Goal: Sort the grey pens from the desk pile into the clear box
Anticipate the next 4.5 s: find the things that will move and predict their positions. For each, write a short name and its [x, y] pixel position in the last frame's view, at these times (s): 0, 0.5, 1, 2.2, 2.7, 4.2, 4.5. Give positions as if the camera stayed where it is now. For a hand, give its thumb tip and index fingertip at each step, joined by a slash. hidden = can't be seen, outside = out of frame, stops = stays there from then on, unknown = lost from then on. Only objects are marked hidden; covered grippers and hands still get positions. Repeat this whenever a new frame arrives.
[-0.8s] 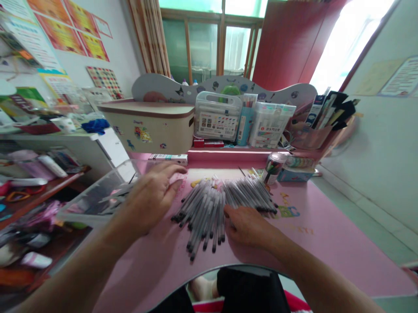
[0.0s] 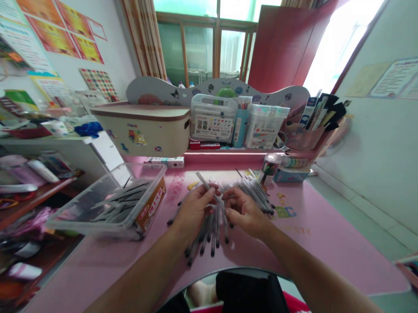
grey pen with black tip: [210, 189] [215, 202] [197, 222] [204, 191] stops
left hand: [219, 190]/[219, 190] [225, 203]/[222, 197] [217, 214]/[224, 204] [211, 192]/[207, 190] stops
right hand: [225, 213]/[224, 201] [225, 206]/[217, 194] [215, 218]/[214, 222] [223, 195]/[226, 212] unknown

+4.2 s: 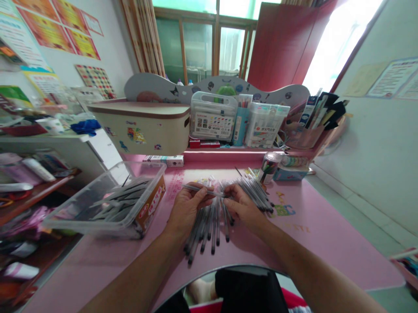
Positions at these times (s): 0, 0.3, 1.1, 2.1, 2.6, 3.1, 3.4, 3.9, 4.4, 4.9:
grey pen with black tip: [204, 191] [204, 192] [195, 186] [212, 210] [218, 219] [200, 196] [180, 179] [122, 182] hidden hidden
grey pen with black tip: [225, 223] [225, 223] [225, 223] [225, 223] [225, 223] [225, 223] [225, 223] [225, 223] [222, 188] [212, 190]
left hand: [209, 188]/[205, 190] [209, 188]/[205, 190] [192, 180]/[195, 183] [219, 204]/[218, 193] [219, 208]/[219, 198] [207, 193]/[206, 184] [192, 185]/[193, 175] [139, 167]/[143, 161] unknown
right hand: [223, 197]/[225, 196] [224, 194]/[226, 203] [230, 196]/[237, 200] [242, 180]/[228, 186] [242, 194]/[211, 197] [228, 207]/[225, 209] [224, 226]/[223, 227] [223, 224]/[223, 227] [226, 210]/[221, 203] [219, 217]/[218, 209]

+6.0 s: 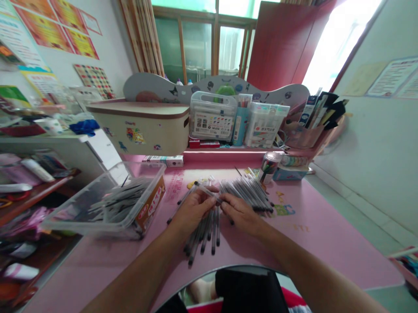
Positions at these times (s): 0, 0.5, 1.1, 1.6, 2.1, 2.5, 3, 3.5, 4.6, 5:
grey pen with black tip: [208, 193] [206, 193] [219, 213] [203, 195] [203, 193] [205, 193] [205, 193] [202, 192] [213, 211] [217, 218]
left hand: [218, 198]/[218, 192] [214, 195]/[215, 198] [224, 210]/[227, 210] [217, 195]/[221, 195] [212, 189]/[215, 193] [213, 189]/[215, 194] [212, 189]/[215, 193] [208, 186]/[210, 191] unknown
right hand: [221, 203]/[215, 207] [216, 207]/[210, 211] [227, 191]/[231, 206] [227, 192]/[233, 201] [225, 195]/[229, 202] [224, 195]/[228, 204] [224, 199]/[226, 198] [223, 203]/[228, 199] [221, 198]/[222, 202] [244, 180]/[236, 187]

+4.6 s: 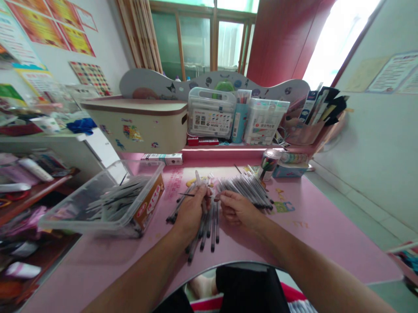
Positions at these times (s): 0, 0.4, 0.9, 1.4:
grey pen with black tip: [211, 209] [215, 216] [214, 222] [176, 181]
right hand: [220, 195]/[221, 199] [244, 177]/[235, 185] [247, 181]/[228, 189] [220, 227]/[221, 236]

